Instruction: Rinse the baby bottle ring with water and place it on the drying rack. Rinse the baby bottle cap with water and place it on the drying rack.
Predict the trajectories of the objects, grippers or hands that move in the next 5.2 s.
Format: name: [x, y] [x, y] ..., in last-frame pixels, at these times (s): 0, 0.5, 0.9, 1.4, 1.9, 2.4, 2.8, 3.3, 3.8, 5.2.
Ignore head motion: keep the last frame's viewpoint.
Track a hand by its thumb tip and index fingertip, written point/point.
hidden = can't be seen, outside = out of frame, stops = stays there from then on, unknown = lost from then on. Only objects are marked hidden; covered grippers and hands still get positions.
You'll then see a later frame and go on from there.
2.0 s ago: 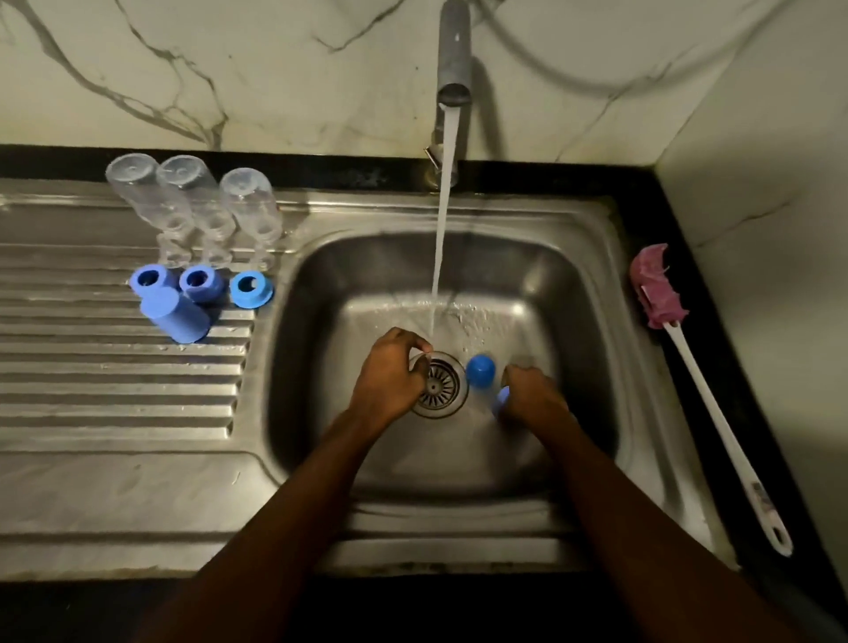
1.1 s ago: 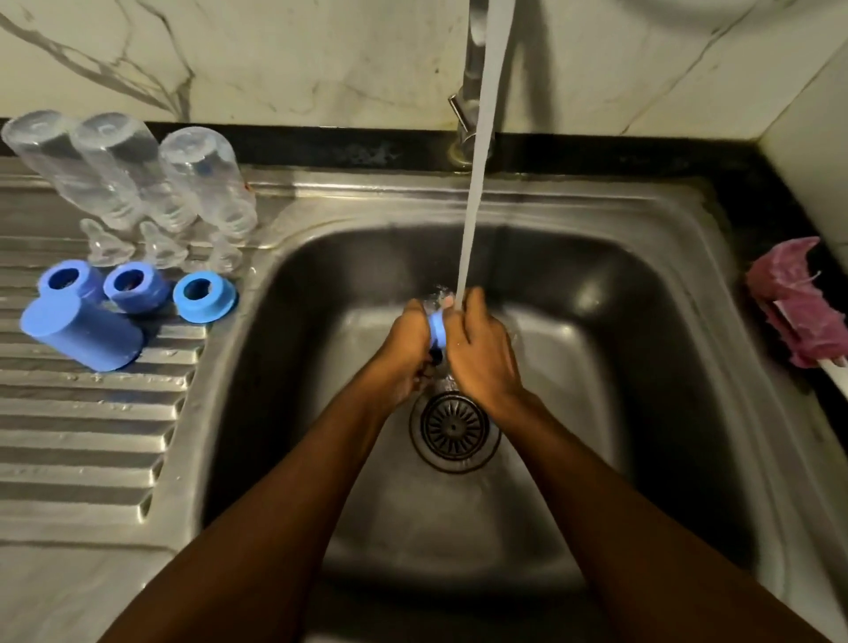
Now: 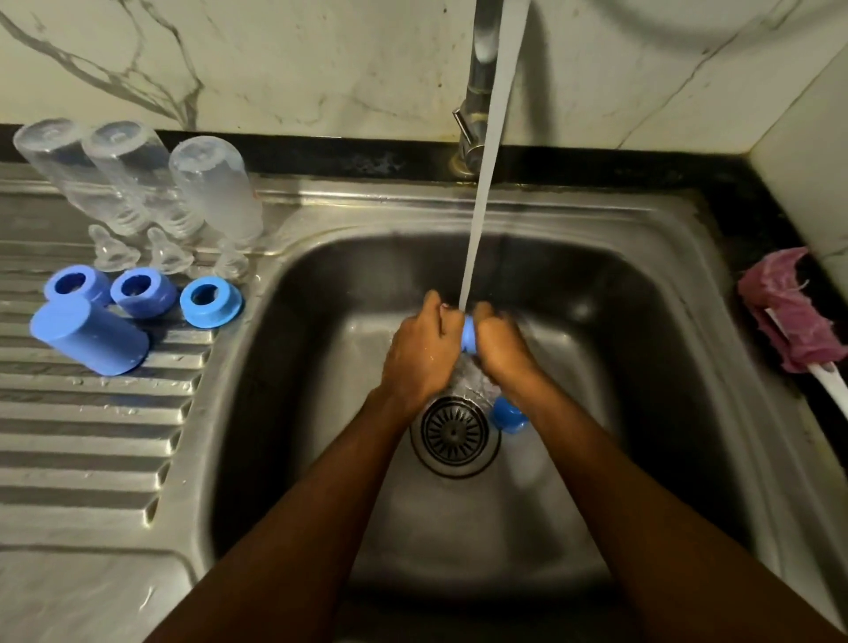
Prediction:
opaque periwinkle bottle cap: [468, 334] [452, 326] [456, 318] [446, 331] [448, 328] [423, 349] [390, 354] outside outside [10, 335]
translucent blue domed cap: [509, 415] [509, 415] [509, 415] [509, 415] [509, 415] [509, 415] [509, 415] [509, 415] [509, 415] [485, 364]
left hand: [448, 303]/[451, 322] [424, 296]/[442, 331] [482, 312]/[459, 317] [450, 343]/[445, 328] [449, 343]/[448, 330] [445, 342]/[414, 335] [424, 366]/[378, 335] outside [19, 350]/outside [435, 340]/[427, 351]
right hand: [477, 311]/[466, 334] [462, 298]/[449, 334] [476, 307]/[462, 342] [456, 318]/[455, 288] [469, 303]/[482, 268] [516, 312]/[473, 338] [464, 329]/[429, 343] [277, 292]/[252, 331] [253, 313]/[234, 346] [464, 357]/[487, 359]

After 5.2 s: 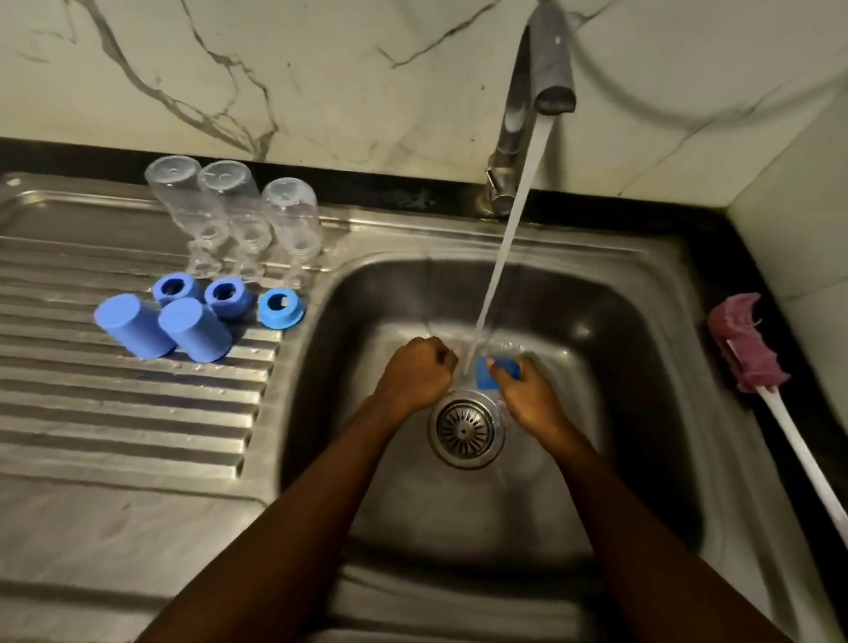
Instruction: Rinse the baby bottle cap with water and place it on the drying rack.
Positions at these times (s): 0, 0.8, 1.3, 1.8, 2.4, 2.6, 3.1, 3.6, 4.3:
translucent blue domed cap: [496, 373] [478, 357] [475, 348] [467, 355] [476, 354] [473, 342] [478, 343] [469, 333] [461, 346]
left hand: [456, 350]/[447, 359] [461, 325]/[460, 336] [462, 323]/[471, 345] [453, 329]/[466, 348] [464, 320]/[464, 335] [462, 316]/[463, 331] [469, 324]/[486, 336] [481, 346]/[475, 340] [473, 370]/[466, 329]
right hand: [479, 366]/[497, 369] [475, 333]/[465, 352] [494, 325]/[484, 342] [484, 332]/[474, 346] [483, 332]/[472, 349] [486, 320]/[469, 342] [496, 312]/[482, 324] [486, 323]/[484, 327] [488, 337]/[490, 312]

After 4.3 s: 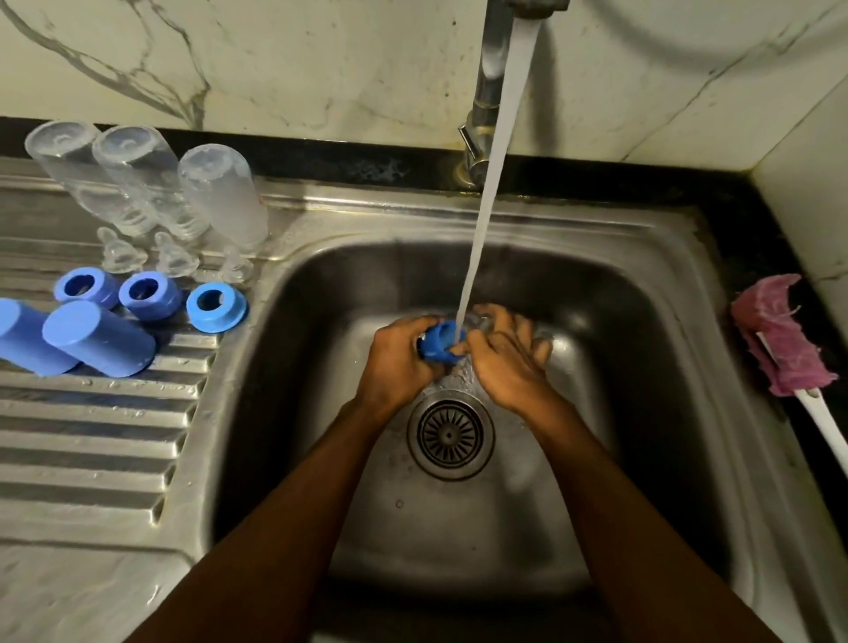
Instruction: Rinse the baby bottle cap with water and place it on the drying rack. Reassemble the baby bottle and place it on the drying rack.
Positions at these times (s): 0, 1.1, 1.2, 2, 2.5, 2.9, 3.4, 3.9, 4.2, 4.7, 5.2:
translucent blue domed cap: [441, 342] [413, 323] [416, 302] [406, 249] [402, 294] [287, 330] [165, 363] stops
left hand: [456, 369]/[448, 322] [436, 338]/[417, 301] [442, 320]/[417, 277] [425, 276]/[403, 221] [426, 326]/[399, 258] [273, 373]/[238, 309] [82, 425]/[80, 401] [234, 443]/[237, 438] [323, 444]/[337, 417] [211, 278]/[212, 259] [191, 257]/[206, 242]
right hand: [472, 331]/[475, 302] [479, 320]/[491, 331] [486, 278]/[499, 290] [479, 118]/[504, 191] [418, 257]/[417, 268] [269, 333]/[298, 296] [137, 387]/[175, 338] [380, 412]/[390, 407] [415, 424]/[408, 394] [296, 343]/[280, 310] [211, 321]/[220, 274]

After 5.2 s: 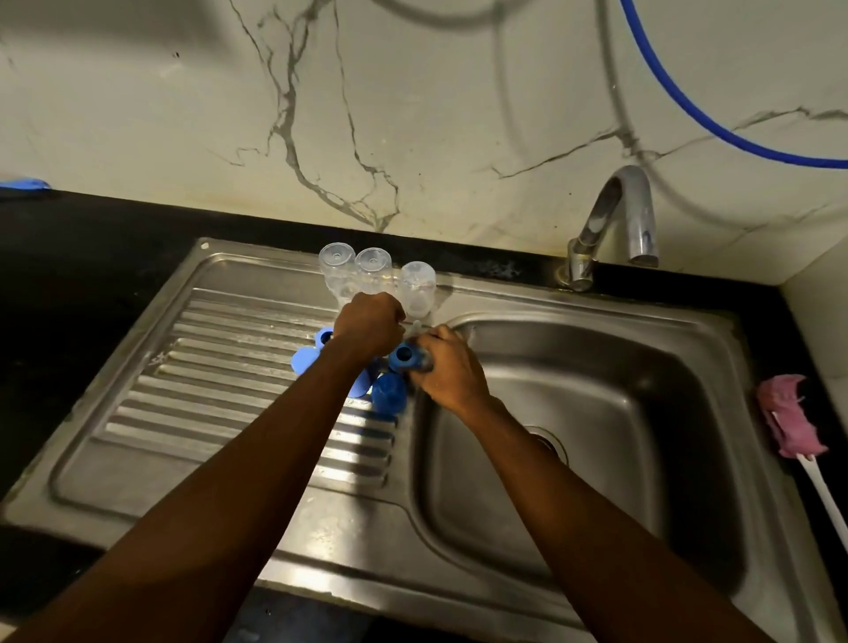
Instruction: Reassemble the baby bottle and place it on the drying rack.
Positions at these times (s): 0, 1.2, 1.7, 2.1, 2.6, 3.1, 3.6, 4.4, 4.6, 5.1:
sky-blue bottle ring: [408, 358] [535, 376] [553, 400] [554, 405] [569, 409] [558, 401] [551, 402] [550, 395] [545, 392] [552, 397]
clear silicone bottle nipple: hidden [491, 382] [530, 393] [568, 406] [583, 404] [574, 401] [552, 404] [567, 394] [566, 386] [571, 397]
left hand: [397, 327]/[401, 316] [510, 399]/[491, 377] [539, 413]/[534, 385] [560, 396]/[562, 396] [573, 395]/[576, 390] [559, 403]/[563, 380] [561, 401]/[549, 393] [558, 393]/[556, 376] [554, 390]/[563, 396] [546, 391]/[563, 397]
right hand: [407, 369]/[410, 339] [535, 381]/[542, 365] [553, 418]/[559, 385] [554, 421]/[567, 390] [580, 408]/[581, 403] [569, 404]/[570, 393] [566, 398]/[560, 393] [570, 389]/[567, 387] [555, 398]/[555, 374] [566, 394]/[565, 388]

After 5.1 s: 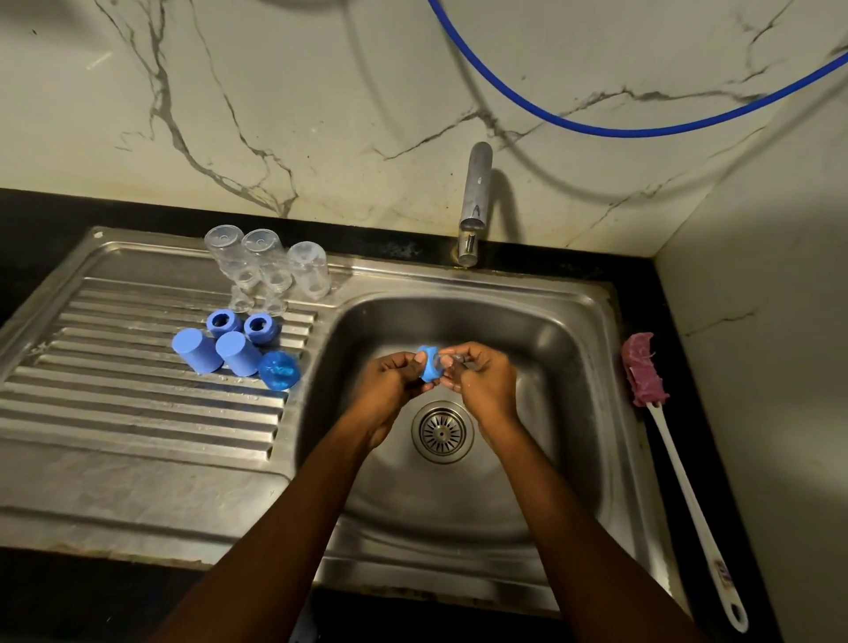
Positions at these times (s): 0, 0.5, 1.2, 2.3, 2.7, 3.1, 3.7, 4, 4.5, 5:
sky-blue bottle ring: [429, 363] [422, 374] [434, 367] [422, 371] [425, 368] [423, 367] [414, 367] [417, 363] [412, 346] [402, 329]
clear silicone bottle nipple: [447, 362] [451, 365] [456, 370] [444, 364] [446, 364] [443, 366] [438, 365] [435, 363] [430, 353] [425, 339]
left hand: [422, 357]/[437, 362] [424, 348]/[424, 364] [427, 347]/[432, 366] [423, 373]/[428, 376] [421, 358]/[434, 372] [418, 360]/[425, 364] [420, 355]/[424, 361] [416, 356]/[423, 358] [408, 334]/[419, 344] [383, 295]/[374, 312]
right hand: [441, 359]/[440, 353] [437, 372]/[430, 366] [444, 366]/[448, 372] [433, 378]/[434, 355] [436, 375]/[434, 361] [428, 371]/[432, 363] [419, 372]/[427, 354] [427, 365]/[429, 359] [414, 358]/[423, 343] [412, 337]/[414, 327]

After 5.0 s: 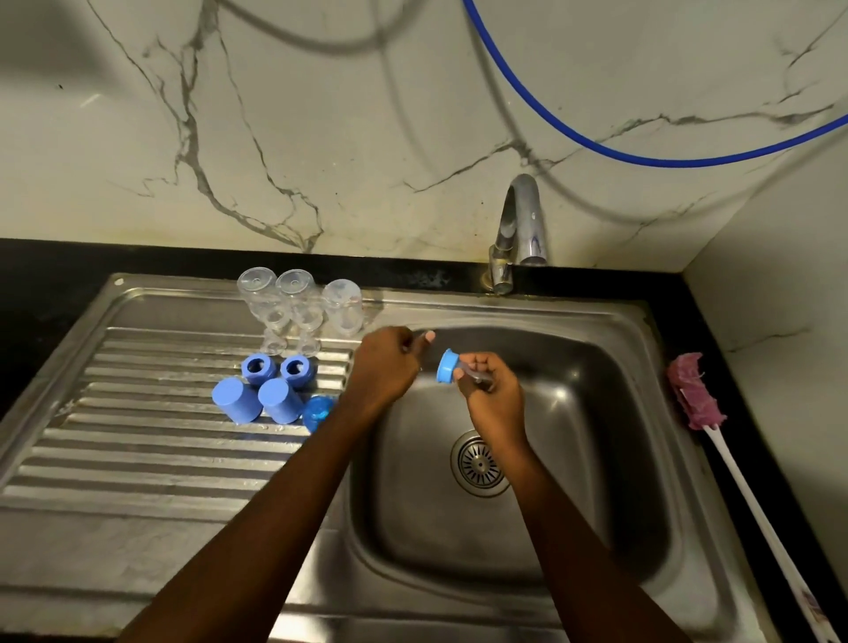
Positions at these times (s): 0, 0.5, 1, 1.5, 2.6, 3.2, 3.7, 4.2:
sky-blue bottle ring: [448, 366] [454, 370] [487, 359] [506, 393] [482, 390] [472, 406] [472, 378] [466, 373]
clear silicone bottle nipple: [473, 375] [478, 377] [510, 361] [528, 382] [505, 380] [498, 388] [492, 359] [484, 350]
small frosted baby bottle: [343, 306] [353, 310] [438, 366] [474, 410] [450, 404] [441, 415] [454, 399] [448, 413]
left hand: [428, 333]/[417, 349] [354, 319]/[360, 279] [454, 358]/[433, 353] [490, 452]/[482, 404] [468, 437]/[451, 382] [460, 445]/[442, 394] [478, 426]/[471, 398] [470, 421]/[463, 411]
right hand: [459, 374]/[461, 363] [467, 374]/[466, 366] [499, 363]/[496, 351] [512, 409]/[508, 362] [467, 377]/[487, 381] [457, 385]/[478, 403] [467, 371]/[464, 378] [454, 366]/[448, 375]

